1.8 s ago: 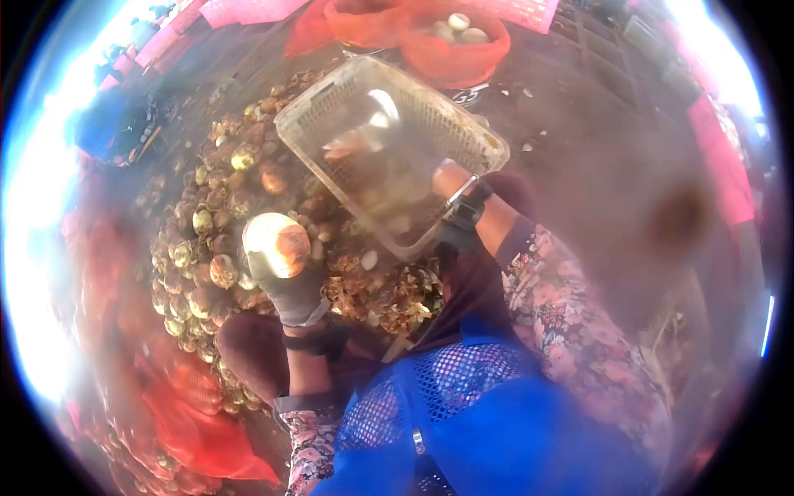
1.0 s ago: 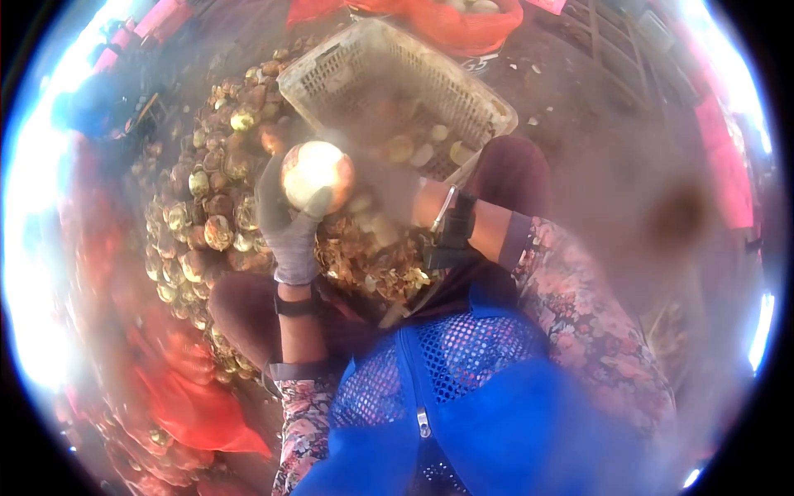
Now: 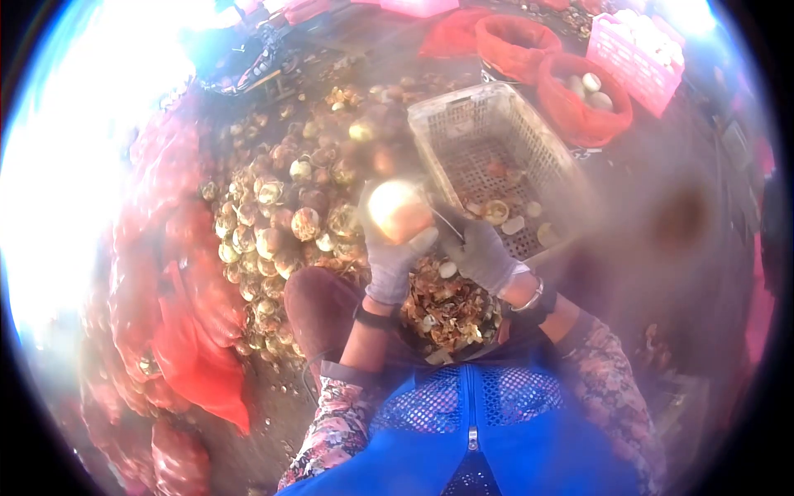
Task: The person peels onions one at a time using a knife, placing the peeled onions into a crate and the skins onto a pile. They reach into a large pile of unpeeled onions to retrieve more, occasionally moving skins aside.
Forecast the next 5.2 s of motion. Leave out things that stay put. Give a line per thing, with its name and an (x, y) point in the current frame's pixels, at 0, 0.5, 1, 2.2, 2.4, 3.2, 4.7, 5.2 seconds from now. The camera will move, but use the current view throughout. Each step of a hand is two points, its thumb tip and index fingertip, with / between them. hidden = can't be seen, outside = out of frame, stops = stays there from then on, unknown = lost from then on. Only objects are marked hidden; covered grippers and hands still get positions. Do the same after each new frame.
curved peeling knife: (448, 224) (447, 228) (444, 230) (498, 194) (505, 182) hidden (466, 233) (477, 204)
large copper-skinned onion: (399, 212) (409, 218) (417, 225) (439, 247) (455, 239) (436, 223) (442, 229) (450, 230)
left hand: (432, 232)/(381, 183) (433, 229)/(377, 190) (440, 235)/(386, 196) (418, 260)/(435, 213) (443, 254)/(442, 202) (449, 236)/(425, 206) (452, 240)/(430, 212) (462, 244)/(439, 206)
right hand: (442, 235)/(435, 199) (436, 240)/(423, 210) (426, 245)/(422, 209) (478, 238)/(477, 252) (476, 226)/(472, 224) (475, 219)/(471, 184) (448, 239)/(454, 206) (457, 239)/(447, 211)

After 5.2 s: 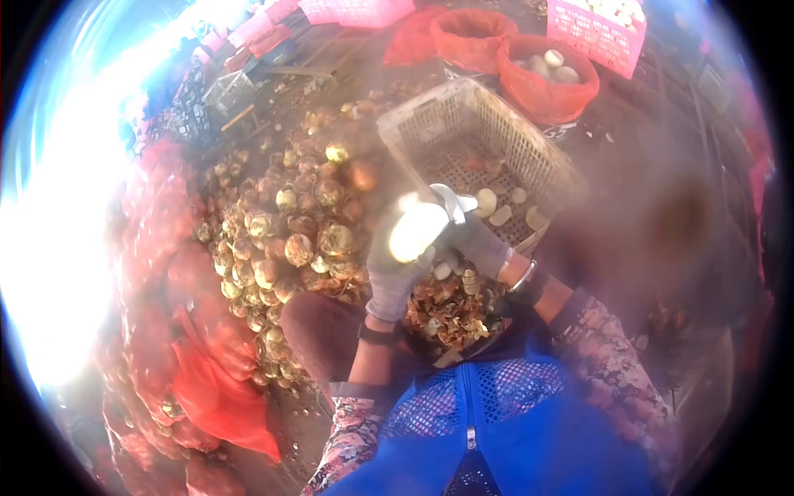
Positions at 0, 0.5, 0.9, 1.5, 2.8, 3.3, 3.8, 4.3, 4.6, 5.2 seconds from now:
curved peeling knife: (450, 202) (446, 237) (460, 215) (466, 191) hidden hidden hidden (401, 222) (401, 213) (397, 215)
large copper-skinned onion: (417, 233) (414, 232) (424, 233) (416, 234) (523, 55) (548, 66) stops
left hand: (437, 244)/(407, 212) (428, 247)/(405, 216) (432, 249)/(411, 218) (430, 245)/(399, 219) (429, 248)/(406, 217) (506, 282)/(494, 243) (482, 259)/(484, 254) (478, 268)/(483, 267) (479, 272)/(490, 266) (483, 276)/(479, 262)
right hand: (435, 240)/(422, 215) (433, 242)/(427, 202) (440, 251)/(430, 244) (439, 229)/(435, 222) (533, 74)/(510, 80) (492, 128)/(476, 127) (446, 134)/(436, 130) (421, 217)/(419, 208) (415, 216)/(415, 214) (420, 184)/(418, 174)

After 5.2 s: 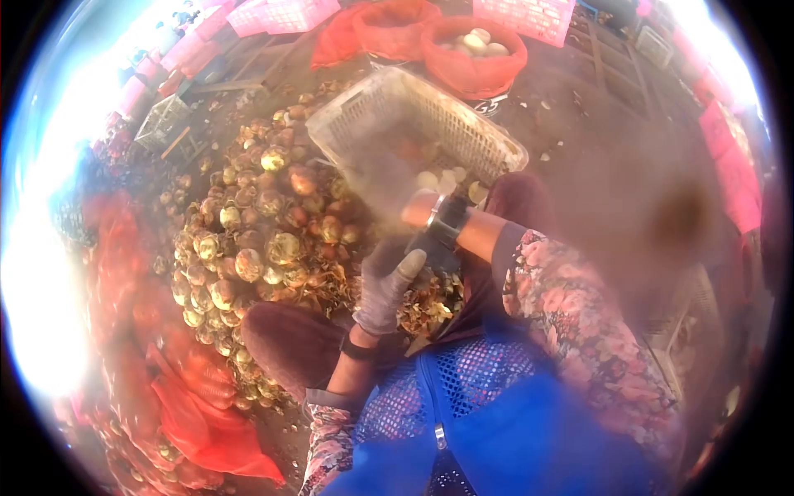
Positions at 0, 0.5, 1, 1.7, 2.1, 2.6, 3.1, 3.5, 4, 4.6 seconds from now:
curved peeling knife: (331, 210) (325, 213) (349, 216) hidden hidden hidden hidden hidden (384, 194) (367, 185)
left hand: (423, 254)/(418, 242) (422, 254)/(421, 250) (414, 256)/(416, 255) (431, 277)/(431, 262) (422, 256)/(421, 251) (422, 261)/(424, 255) (428, 282)/(431, 273) (443, 287)/(444, 278) (271, 206)/(261, 197) (299, 259)/(269, 236)
right hand: (347, 175)/(344, 165) (355, 197)/(338, 177) (377, 212)/(370, 205) (424, 275)/(408, 264) (398, 319)/(382, 309) (372, 315)/(364, 310) (383, 320)/(377, 318) (410, 257)/(405, 251) (399, 228)/(393, 223) (365, 219)/(358, 211)

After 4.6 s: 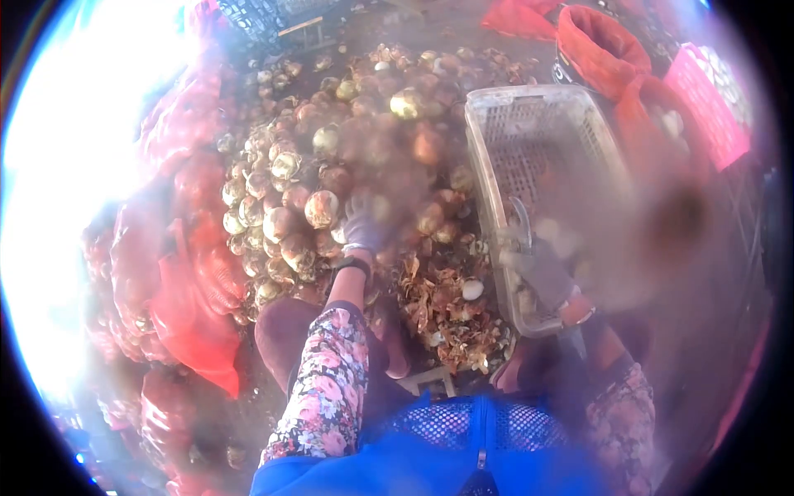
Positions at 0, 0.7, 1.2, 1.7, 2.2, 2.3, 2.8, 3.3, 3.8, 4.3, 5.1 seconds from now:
curved peeling knife: (522, 223) (521, 208) (533, 262) (497, 273) (503, 263) (503, 269) (496, 274) (488, 263) (544, 264) (551, 248) (520, 270)
large yellow-brown onion: (370, 207) (463, 191) (456, 254) (441, 247) (453, 246) (454, 255) (459, 267) (457, 277) (430, 284) (458, 264) (469, 253)
left hand: (386, 225)/(368, 188) (479, 201)/(476, 171) (451, 266)/(482, 236) (426, 260)/(460, 224) (489, 284)/(444, 216) (488, 285)/(450, 223) (490, 287)/(477, 245) (461, 301)/(476, 269) (410, 279)/(436, 268) (473, 280)/(487, 268) (508, 298)/(469, 228)
right hand: (507, 254)/(498, 238) (514, 222)/(499, 220) (512, 268)/(503, 253) (492, 283)/(484, 239) (502, 292)/(487, 249) (500, 287)/(484, 248) (493, 281)/(483, 255) (493, 285)/(482, 262) (526, 306)/(516, 306) (531, 285)/(512, 268) (512, 281)/(505, 247)

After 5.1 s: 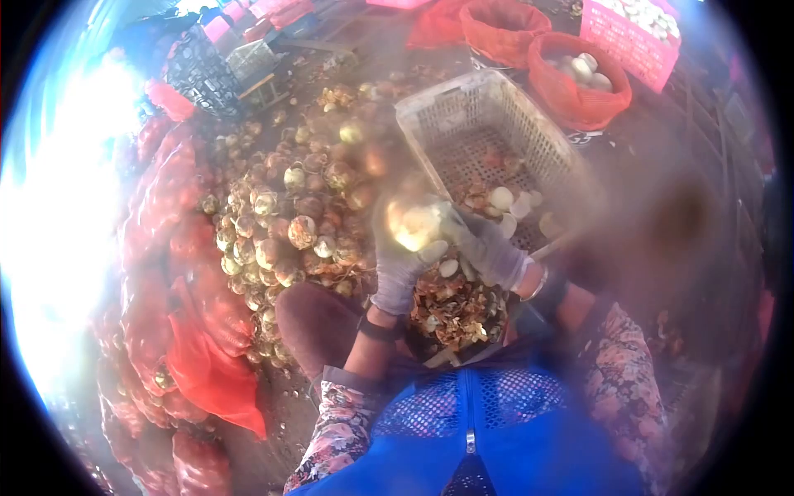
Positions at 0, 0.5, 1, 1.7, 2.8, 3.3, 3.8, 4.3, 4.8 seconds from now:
curved peeling knife: (457, 218) (450, 239) (455, 235) (463, 228) (453, 228) (467, 203) (465, 203) (456, 214) (449, 222)
large yellow-brown onion: (416, 223) (410, 230) (416, 241) (422, 253) (419, 233) (434, 245) (422, 237) (429, 247) (399, 227)
left hand: (443, 243)/(395, 194) (435, 241)/(381, 202) (425, 244)/(397, 206) (402, 264)/(425, 214) (443, 246)/(411, 213) (449, 254)/(422, 218) (444, 255)/(409, 212) (453, 249)/(431, 229) (387, 229)/(396, 211)
right hand: (446, 228)/(438, 204) (446, 242)/(438, 220) (439, 252)/(429, 229) (459, 253)/(437, 230) (459, 240)/(449, 201) (454, 234)/(447, 201) (456, 227)/(451, 230) (451, 244)/(443, 217) (484, 221)/(485, 210)

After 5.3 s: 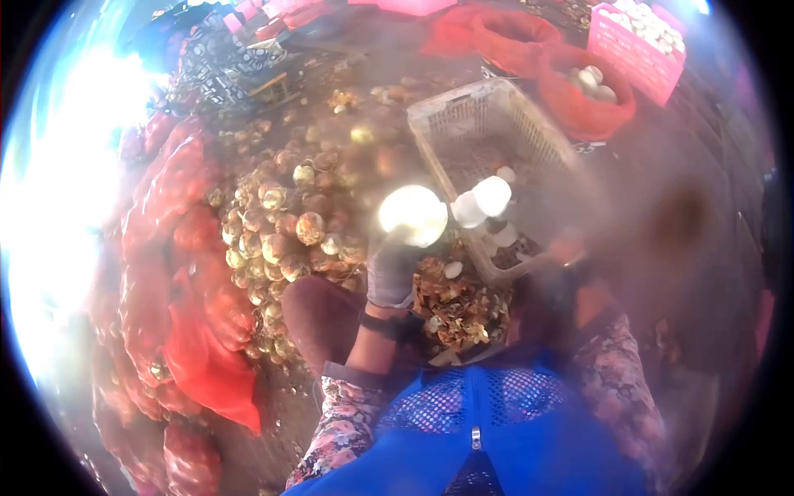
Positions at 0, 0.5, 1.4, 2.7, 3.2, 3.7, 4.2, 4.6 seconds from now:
curved peeling knife: (470, 206) (488, 188) hidden hidden (464, 169) (481, 229) (465, 244) hidden
large yellow-brown onion: (413, 216) (421, 219) (439, 233) hidden (567, 62) (567, 62) (567, 62) hidden
reddish-orange onion: (310, 228) (310, 228) (310, 228) (303, 221) (421, 181) (449, 226) (438, 245) (434, 253)
left hand: (403, 225)/(404, 200) (420, 229)/(411, 202) (445, 239)/(434, 202) (321, 225)/(295, 219) (422, 203)/(409, 156) (461, 240)/(424, 188) (440, 253)/(419, 210) (464, 263)/(421, 213)
right hand: (533, 189)/(536, 179) (488, 204)/(476, 224) (482, 206)/(459, 221) (457, 206)/(445, 214) (470, 190)/(459, 175) (475, 239)/(461, 207) (464, 247)/(448, 215) (458, 248)/(441, 223)

